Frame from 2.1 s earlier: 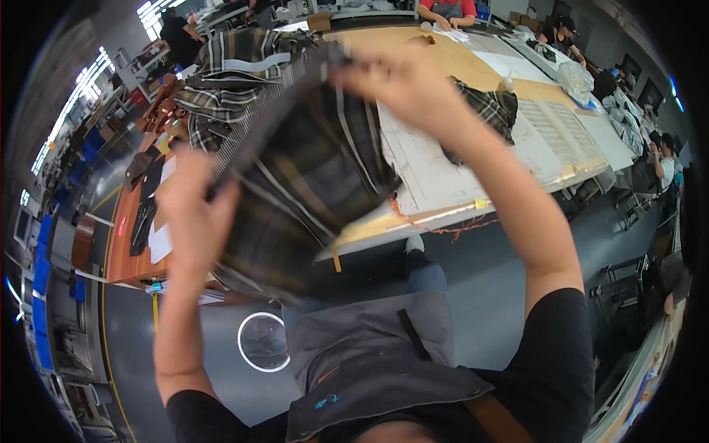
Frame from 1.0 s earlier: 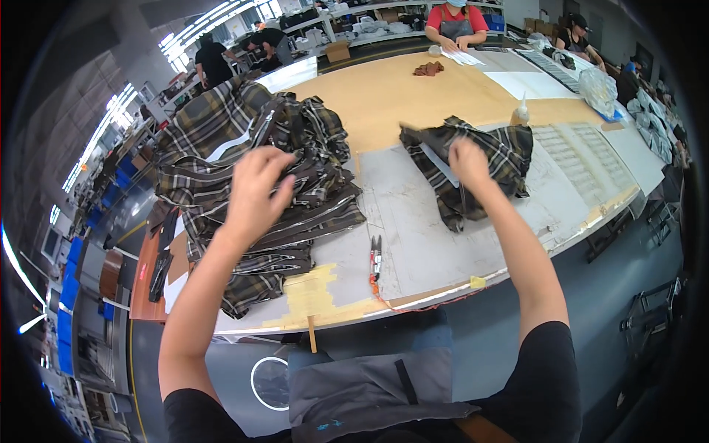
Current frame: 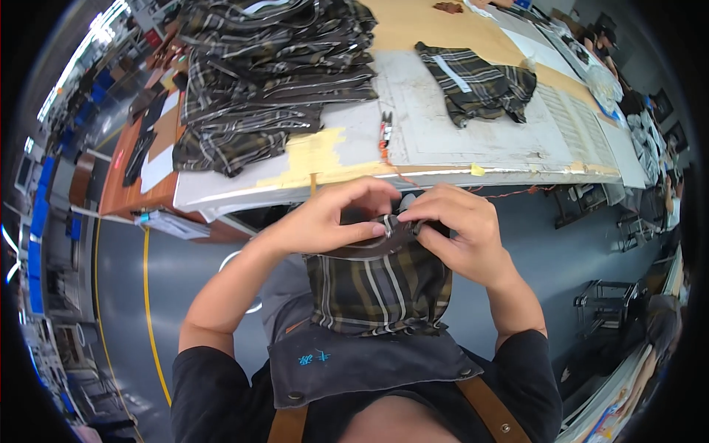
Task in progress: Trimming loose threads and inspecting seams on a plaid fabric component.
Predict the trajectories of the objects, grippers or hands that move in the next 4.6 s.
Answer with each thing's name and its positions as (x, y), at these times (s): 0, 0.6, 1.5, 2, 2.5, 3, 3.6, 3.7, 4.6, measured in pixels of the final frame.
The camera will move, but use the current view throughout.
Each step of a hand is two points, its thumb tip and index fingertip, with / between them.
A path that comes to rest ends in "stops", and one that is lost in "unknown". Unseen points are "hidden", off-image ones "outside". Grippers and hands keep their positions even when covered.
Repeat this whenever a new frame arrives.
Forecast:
plaid fabric piece: (379, 282) (375, 244) (337, 255) (329, 278) (340, 269) (346, 270) (342, 263) (340, 261) (338, 242)
left hand: (382, 230)/(394, 209) (309, 241)/(310, 230) (322, 253)/(328, 242) (305, 258)/(319, 248) (319, 239)/(338, 237) (323, 233)/(340, 235) (319, 226)/(336, 230) (318, 225)/(334, 229) (318, 210)/(322, 210)
right hand: (421, 234)/(405, 219) (363, 225)/(363, 216) (342, 241)/(339, 229) (338, 253)/(332, 240) (338, 237)/(338, 226) (347, 233)/(349, 233) (340, 223)/(343, 225) (339, 223)/(342, 225) (337, 210)/(341, 210)

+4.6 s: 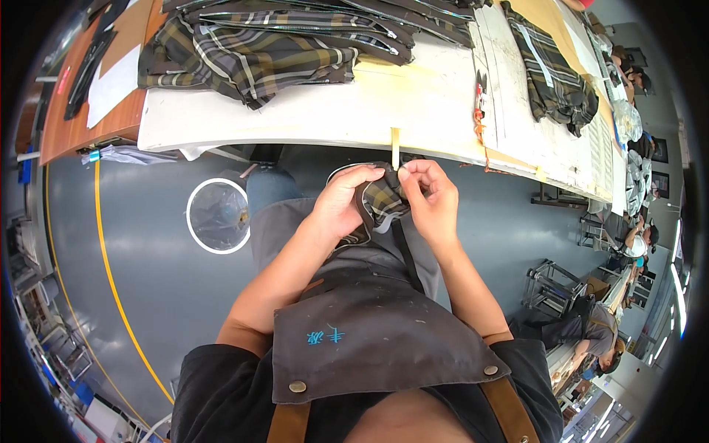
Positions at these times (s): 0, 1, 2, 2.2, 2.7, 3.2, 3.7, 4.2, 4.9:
plaid fabric piece: (379, 203) (376, 225) (376, 221) stops
left hand: (376, 168)/(381, 169) (382, 158)/(371, 164) (376, 174)/(378, 170) (373, 168)/(374, 167) (378, 165)/(376, 164) (382, 161)/(378, 160) (375, 162)/(376, 161) stops
right hand: (402, 174)/(405, 175) (393, 198)/(400, 193) (389, 177)/(393, 171) (390, 176)/(393, 171) (391, 168)/(398, 168) (391, 168)/(395, 165) (394, 161)/(398, 157) (388, 157)/(394, 155) (387, 167)/(393, 165)

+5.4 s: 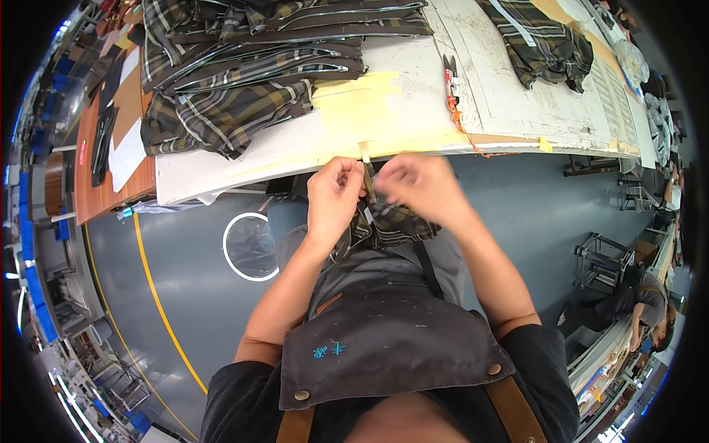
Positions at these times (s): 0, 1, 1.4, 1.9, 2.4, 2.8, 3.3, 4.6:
plaid fabric piece: (382, 224) (378, 228) (385, 222) (379, 223) (383, 217) (386, 226) (386, 227) (399, 259)
red thread snips with orange cord: (451, 78) (400, 195) (412, 156) (451, 70) stops
left hand: (361, 165)/(362, 171) (367, 173)/(368, 177) (366, 174)/(366, 178) (361, 175)/(363, 175) (374, 176)/(382, 165) (374, 168)/(384, 170) (373, 169)/(382, 168) (362, 257)/(342, 271)
right hand: (380, 185)/(385, 180) (405, 179)/(391, 207) (410, 143)/(397, 152) (376, 184)/(386, 183) (378, 179)/(386, 181) (380, 165)/(380, 171) (378, 177)/(381, 168) (439, 266)/(442, 262)

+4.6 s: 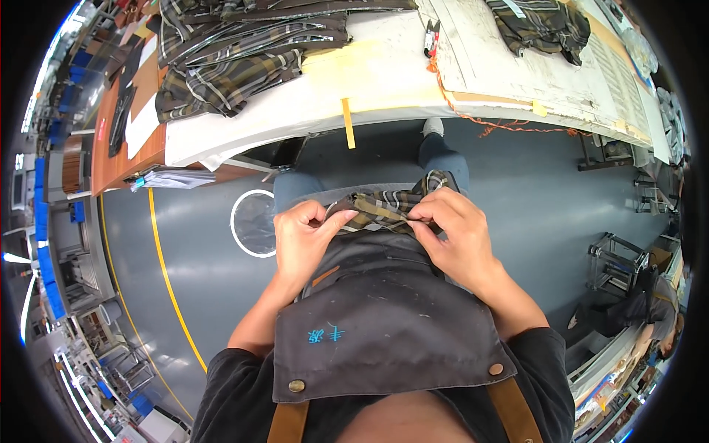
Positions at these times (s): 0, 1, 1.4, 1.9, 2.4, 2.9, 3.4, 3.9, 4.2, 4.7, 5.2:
plaid fabric piece: (379, 213) (373, 237) (367, 243) (384, 230) (511, 223) (445, 248) (417, 249) (397, 272) (349, 330) (353, 228) (343, 210)
left hand: (344, 213)/(324, 227) (340, 227)/(379, 209) (309, 213)/(368, 202) (341, 201)/(374, 191) (418, 270)/(418, 254) (464, 264)/(473, 196) (387, 251)/(401, 240) (342, 276)/(382, 235) (275, 374)/(351, 300) (324, 219)/(362, 178) (326, 215)/(360, 175)
right hand: (419, 220)/(420, 212) (387, 237)/(388, 211) (370, 228)/(359, 196) (366, 241)/(349, 179) (566, 196)/(570, 163) (477, 319)/(507, 254) (455, 246)/(448, 230) (404, 254)/(390, 236) (391, 290)/(367, 295) (370, 183)/(365, 175) (361, 154)/(361, 154)

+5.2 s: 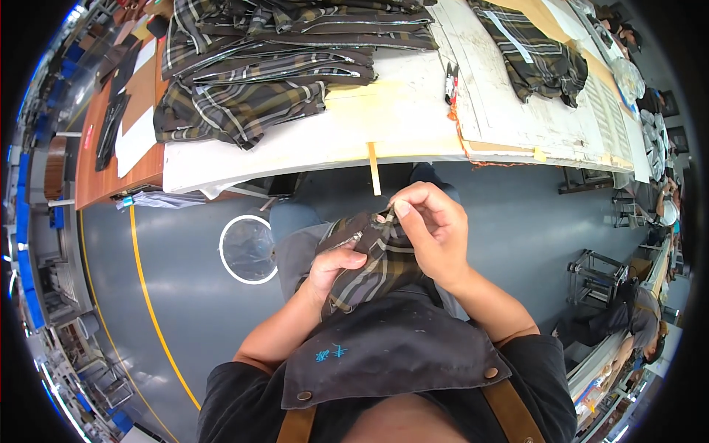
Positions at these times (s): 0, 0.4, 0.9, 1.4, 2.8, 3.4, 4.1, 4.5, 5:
plaid fabric piece: (371, 257) (368, 254) (366, 244) (369, 241) (369, 235) (367, 213) (395, 233) stops
left hand: (352, 260)/(380, 219) (358, 244)/(383, 214) (358, 206)/(379, 213) (354, 203)/(380, 214) (356, 190)/(378, 201) (352, 164)/(375, 172) (373, 171)/(369, 184) (361, 182)/(354, 175) (376, 191)/(373, 188)
right hand: (396, 207)/(396, 207) (397, 214)/(393, 215) (390, 207)/(389, 212) (388, 205)/(388, 211) (388, 194)/(388, 201) (386, 170)/(386, 172) (384, 198)/(393, 202) (387, 187)/(388, 189) (388, 192)/(386, 189)

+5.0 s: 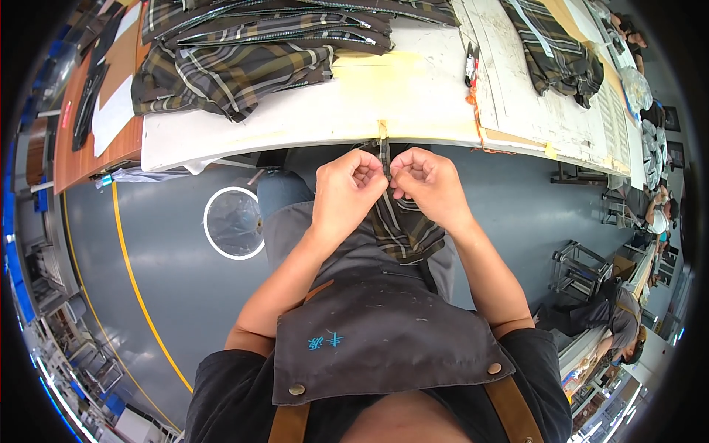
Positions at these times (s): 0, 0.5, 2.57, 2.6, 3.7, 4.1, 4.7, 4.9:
red thread snips with orange cord: (471, 65) (471, 65) (471, 65) (471, 65) (478, 64) (439, 157) (408, 169) (415, 149)
left hand: (380, 172)/(377, 169) (379, 170)/(376, 168) (379, 154)/(376, 153) (378, 154)/(376, 153) (366, 156)/(354, 141) (376, 159)/(376, 147) stops
right hand: (393, 174)/(392, 171) (394, 171)/(394, 167) (391, 149)/(392, 148) (392, 148)/(391, 149) (469, 72)/(486, 61) (443, 138)/(415, 159) (409, 145)/(396, 179) (414, 126)/(403, 152)

